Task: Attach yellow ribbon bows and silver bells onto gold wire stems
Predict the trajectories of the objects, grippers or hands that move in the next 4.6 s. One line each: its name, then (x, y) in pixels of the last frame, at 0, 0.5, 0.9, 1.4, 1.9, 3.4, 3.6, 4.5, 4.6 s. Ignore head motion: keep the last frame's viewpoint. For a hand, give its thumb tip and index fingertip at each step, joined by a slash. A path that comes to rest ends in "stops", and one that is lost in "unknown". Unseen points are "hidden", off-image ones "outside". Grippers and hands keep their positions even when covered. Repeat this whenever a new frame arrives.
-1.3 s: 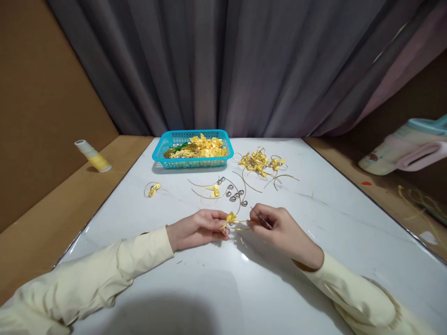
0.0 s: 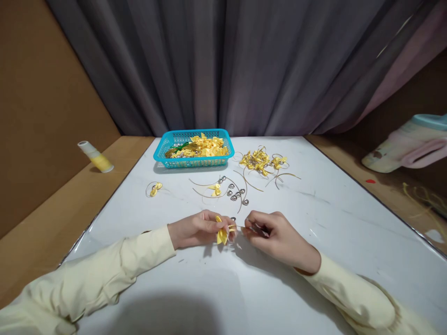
yellow ribbon bow with bell and gold wire: (222, 232) (223, 229) (219, 230) (220, 219) (215, 222) (213, 224) (213, 224) (215, 227) (216, 228)
pink-handled thread snips: (258, 230) (259, 231) (258, 231) (264, 215) (247, 232) (241, 225) stops
left hand: (225, 224)/(228, 233) (221, 222)/(224, 227) (224, 227)/(230, 230) (220, 225)/(227, 212) (215, 225)/(209, 220) (213, 230)/(205, 223) (213, 230)/(206, 224) (216, 233)/(208, 228) (217, 233)/(208, 229)
right hand: (252, 235)/(258, 237) (253, 236)/(252, 237) (248, 237)/(249, 236) (257, 219)/(256, 205) (245, 236)/(260, 242) (240, 230)/(252, 232) stops

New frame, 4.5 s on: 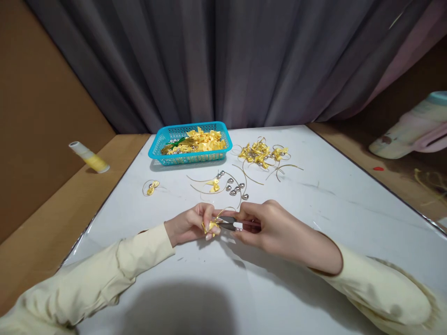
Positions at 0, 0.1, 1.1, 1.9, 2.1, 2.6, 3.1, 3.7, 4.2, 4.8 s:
yellow ribbon bow with bell and gold wire: (211, 225) (211, 226) (213, 221) (216, 217) (216, 216) (216, 216) (211, 221) (220, 206) (229, 191) (242, 208)
pink-handled thread snips: (238, 225) (237, 225) (232, 221) (231, 218) (231, 217) (234, 215) (284, 212) (297, 220) stops
left hand: (211, 231)/(204, 226) (212, 231)/(204, 227) (216, 230)/(207, 225) (216, 226)/(209, 220) (216, 226)/(209, 220) (218, 223)/(207, 221) (208, 221)/(217, 218) (222, 207)/(273, 206) (222, 198)/(246, 202) (237, 214)/(248, 190)
right hand: (238, 231)/(254, 230) (237, 231)/(251, 231) (228, 226)/(241, 229) (231, 221)/(239, 225) (230, 220)/(238, 226) (232, 218)/(238, 222) (283, 215)/(286, 218) (302, 158)/(260, 175) (263, 208)/(264, 208) (245, 207)/(249, 217)

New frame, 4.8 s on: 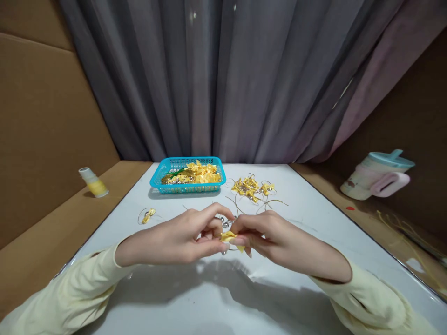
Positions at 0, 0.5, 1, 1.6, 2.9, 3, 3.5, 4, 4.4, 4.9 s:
yellow ribbon bow with bell and gold wire: (231, 239) (235, 228) (238, 225) (248, 221) (235, 230) (241, 231) (237, 227) (242, 223) (243, 226) (250, 224)
left hand: (226, 245)/(236, 224) (230, 227)/(225, 240) (235, 230)/(231, 243) (236, 226)/(233, 239) (228, 226)/(224, 239) (228, 224)/(227, 237) (230, 232)/(226, 238) (233, 223)/(233, 240) (231, 219)/(222, 254) (234, 227)/(231, 241)
right hand: (233, 238)/(236, 248) (234, 223)/(235, 224) (235, 213)/(240, 237) (244, 206)/(244, 233) (241, 227)/(232, 235) (240, 220)/(232, 231) (237, 232)/(233, 238) (245, 237)/(237, 230) (242, 241)/(236, 226) (243, 222)/(239, 216)

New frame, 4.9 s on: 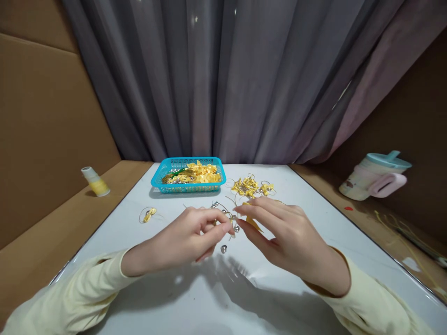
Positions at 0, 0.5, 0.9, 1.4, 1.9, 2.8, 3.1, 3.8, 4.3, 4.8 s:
yellow ribbon bow with bell and gold wire: (248, 223) (231, 224) hidden hidden hidden (245, 239) (249, 235) (257, 228) (243, 251) (232, 249)
left hand: (232, 226)/(229, 240) (225, 231)/(215, 246) (225, 230)/(215, 246) (222, 229)/(217, 241) (224, 234)/(216, 249) (223, 237)/(214, 249) (207, 240)/(198, 251) (232, 243)/(231, 235) (240, 244)/(234, 268) (231, 234)/(217, 261)
right hand: (241, 221)/(237, 215) (241, 229)/(231, 230) (240, 226)/(229, 229) (244, 223)/(244, 229) (233, 234)/(232, 239) (242, 237)/(245, 246) (265, 234)/(273, 248) (262, 238)/(238, 221) (243, 265)/(248, 242) (229, 259)/(240, 254)

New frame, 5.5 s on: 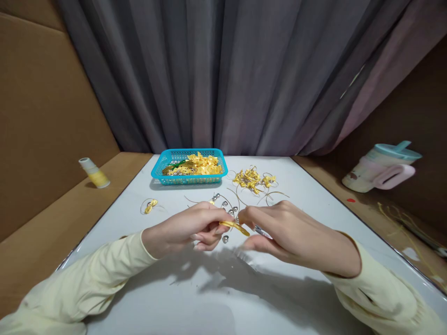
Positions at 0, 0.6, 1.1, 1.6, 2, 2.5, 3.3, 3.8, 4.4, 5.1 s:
yellow ribbon bow with bell and gold wire: (235, 226) (245, 218) (238, 211) (238, 211) (236, 222) (234, 231) (235, 235) (233, 235) (231, 232) (233, 220)
left hand: (233, 222)/(213, 233) (240, 207)/(239, 231) (235, 199)/(226, 223) (235, 197)/(234, 218) (233, 205)/(221, 229) (231, 211)/(214, 236) (228, 213)/(213, 234) (226, 215)/(217, 235) (226, 214)/(213, 233) (225, 206)/(212, 226)
right hand: (240, 239)/(247, 232) (251, 214)/(266, 239) (241, 215)/(250, 209) (248, 214)/(244, 220) (244, 226)/(245, 235) (257, 229)/(237, 235) (250, 232)/(239, 237) (237, 228)/(245, 249) (238, 231)/(235, 242) (244, 217)/(238, 224)

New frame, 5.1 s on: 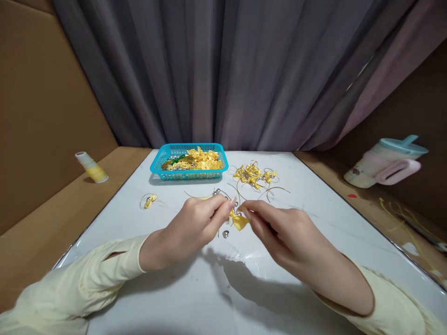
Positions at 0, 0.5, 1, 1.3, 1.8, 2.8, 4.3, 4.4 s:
yellow ribbon bow with bell and gold wire: (237, 219) (239, 226) (242, 219) (241, 214) (239, 221) (242, 230) (235, 216) (233, 214)
left hand: (229, 203)/(215, 224) (231, 207)/(217, 230) (241, 208)/(231, 229) (241, 215)/(239, 228) (239, 220)/(238, 230) (240, 229)/(238, 242) (232, 226)/(235, 230) (231, 227)/(235, 225)
right hand: (249, 216)/(242, 222) (251, 219)/(240, 215) (249, 223)/(250, 214) (256, 228)/(255, 222) (252, 232)/(253, 231) (258, 231)/(247, 238) (246, 224)/(237, 232) (243, 225)/(233, 230)

